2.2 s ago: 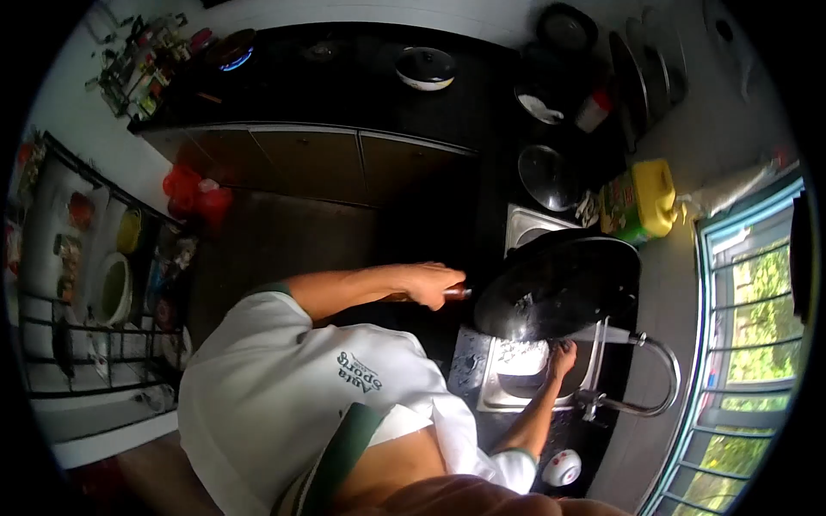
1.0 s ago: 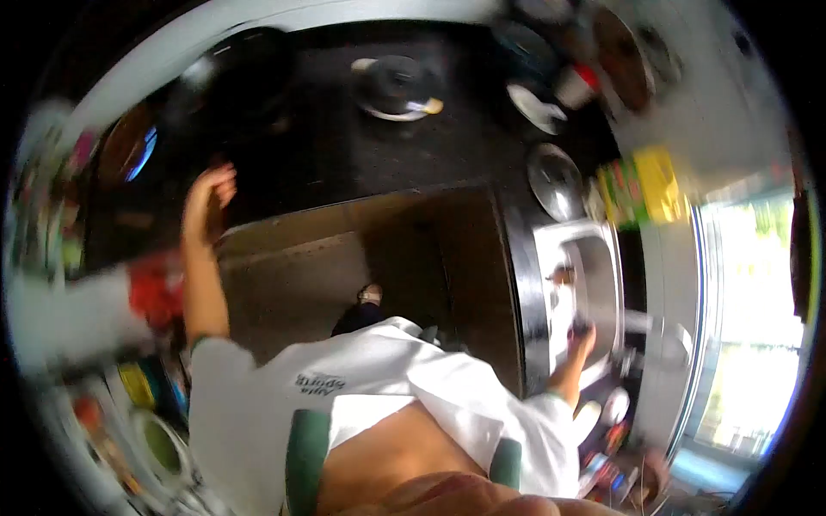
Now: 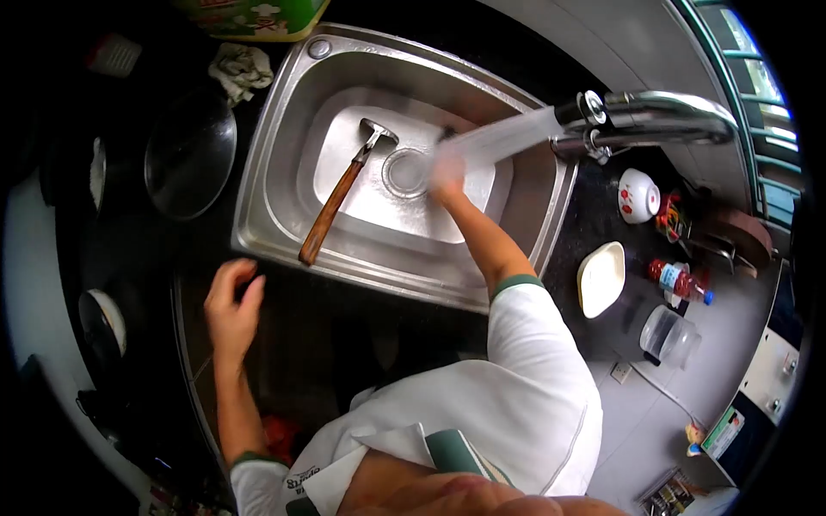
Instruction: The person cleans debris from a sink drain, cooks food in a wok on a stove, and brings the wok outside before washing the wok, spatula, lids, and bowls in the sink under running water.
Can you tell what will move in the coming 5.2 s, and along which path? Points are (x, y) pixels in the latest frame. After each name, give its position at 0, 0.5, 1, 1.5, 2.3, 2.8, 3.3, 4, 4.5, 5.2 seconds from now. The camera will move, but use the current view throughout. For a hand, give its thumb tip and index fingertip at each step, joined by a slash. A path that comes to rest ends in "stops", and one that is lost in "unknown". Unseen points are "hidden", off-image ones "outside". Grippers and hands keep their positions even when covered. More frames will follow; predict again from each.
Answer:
metal spatula with wooden handle: (350, 178) (371, 176) (380, 198) (358, 211) (285, 326) (134, 488) (144, 454) hidden hidden hidden
glass lid with black knob: (190, 155) (190, 155) (190, 155) (190, 155) (190, 155) (190, 155) (190, 155) (187, 157) (406, 164) (435, 186)
steel wool scourer: (447, 137) (456, 131) (421, 188) (407, 151) (388, 106) (440, 208) (372, 229) (389, 233) (451, 189) hidden
left hand: (258, 282)/(249, 261) (342, 220)/(353, 195) (364, 211)/(366, 202) (342, 217)/(341, 207) (275, 378)/(286, 344) (155, 499)/(148, 478) (137, 448)/(137, 439) (179, 149)/(165, 135) (405, 157)/(416, 164) (438, 172)/(445, 186)
right hand: (438, 163)/(448, 146) (455, 159)/(453, 148) (429, 181)/(430, 173) (447, 166)/(452, 161) (379, 132)/(387, 116) (453, 227)/(446, 216) (372, 230)/(377, 234) (398, 241)/(399, 238) (469, 216)/(467, 187) (445, 165)/(442, 149)

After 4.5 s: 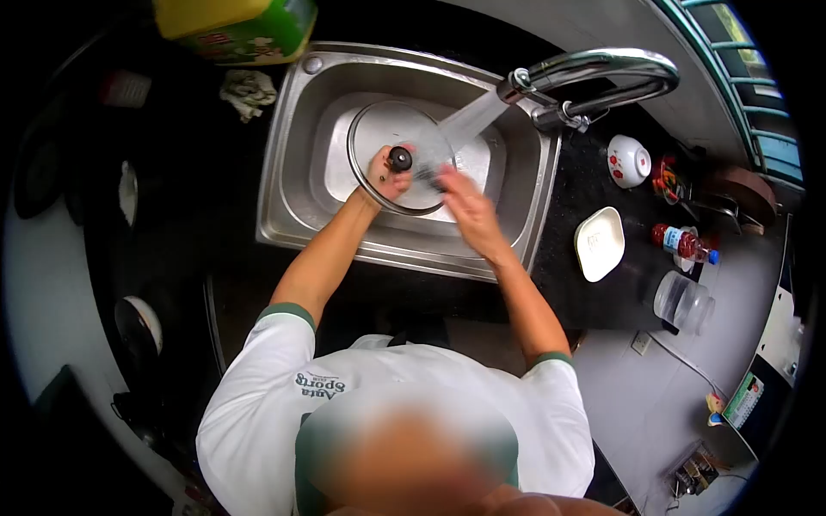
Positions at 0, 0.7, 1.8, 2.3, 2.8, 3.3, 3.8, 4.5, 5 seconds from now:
glass lid with black knob: (401, 157) (432, 174) (437, 157) (332, 164) (212, 214) (237, 217) (104, 218) (119, 211) (126, 203)
steel wool scourer: (430, 175) hidden (485, 172) (431, 171) (449, 190) (421, 160) (414, 191) (400, 199) (429, 155)
left hand: (399, 151)/(408, 156) (432, 161)/(439, 173) (423, 139)/(433, 145) (335, 149)/(322, 140) (209, 200)/(198, 196) (237, 203)/(230, 195) (100, 196)/(96, 196) (115, 197)/(109, 189) (113, 192)/(101, 182)
right hand: (447, 197)/(444, 172) (435, 154)/(432, 140) (493, 182)/(487, 174) (431, 152)/(428, 149) (441, 176)/(442, 176) (418, 181)/(425, 176) (416, 192)/(422, 192) (399, 199)/(403, 201) (437, 144)/(431, 143)

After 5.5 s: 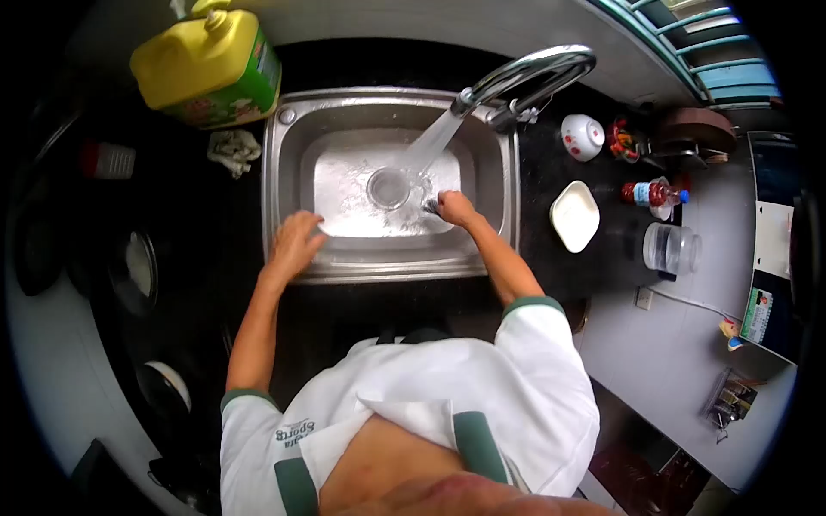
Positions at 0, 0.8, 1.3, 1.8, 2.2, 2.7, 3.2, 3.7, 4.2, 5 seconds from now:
cream square dish: (574, 215) (581, 213) (457, 179) (424, 176) (411, 181) (402, 199) (362, 208) (385, 173) (379, 159) (368, 185)
chrome faucet lever: (529, 116) (529, 116) (529, 116) (529, 116) (529, 116) (550, 118) (576, 161) (576, 161) (576, 161) (565, 62)
left hand: (321, 237)/(318, 220) (441, 235)/(441, 218) (435, 188)/(434, 198) (395, 184)/(407, 196) (378, 187)/(389, 201) (392, 235)/(373, 221) (368, 211)/(361, 192) (361, 208)/(365, 187) (363, 197)/(351, 183) (340, 172)/(344, 185)
right hand: (440, 197)/(441, 198) (561, 238)/(566, 230) (539, 186)/(550, 167) (575, 140)/(575, 138) (559, 153)/(551, 150) (552, 116)/(539, 109) (524, 245)/(521, 233) (528, 311)/(526, 301) (519, 118)/(526, 110) (507, 71)/(496, 70)

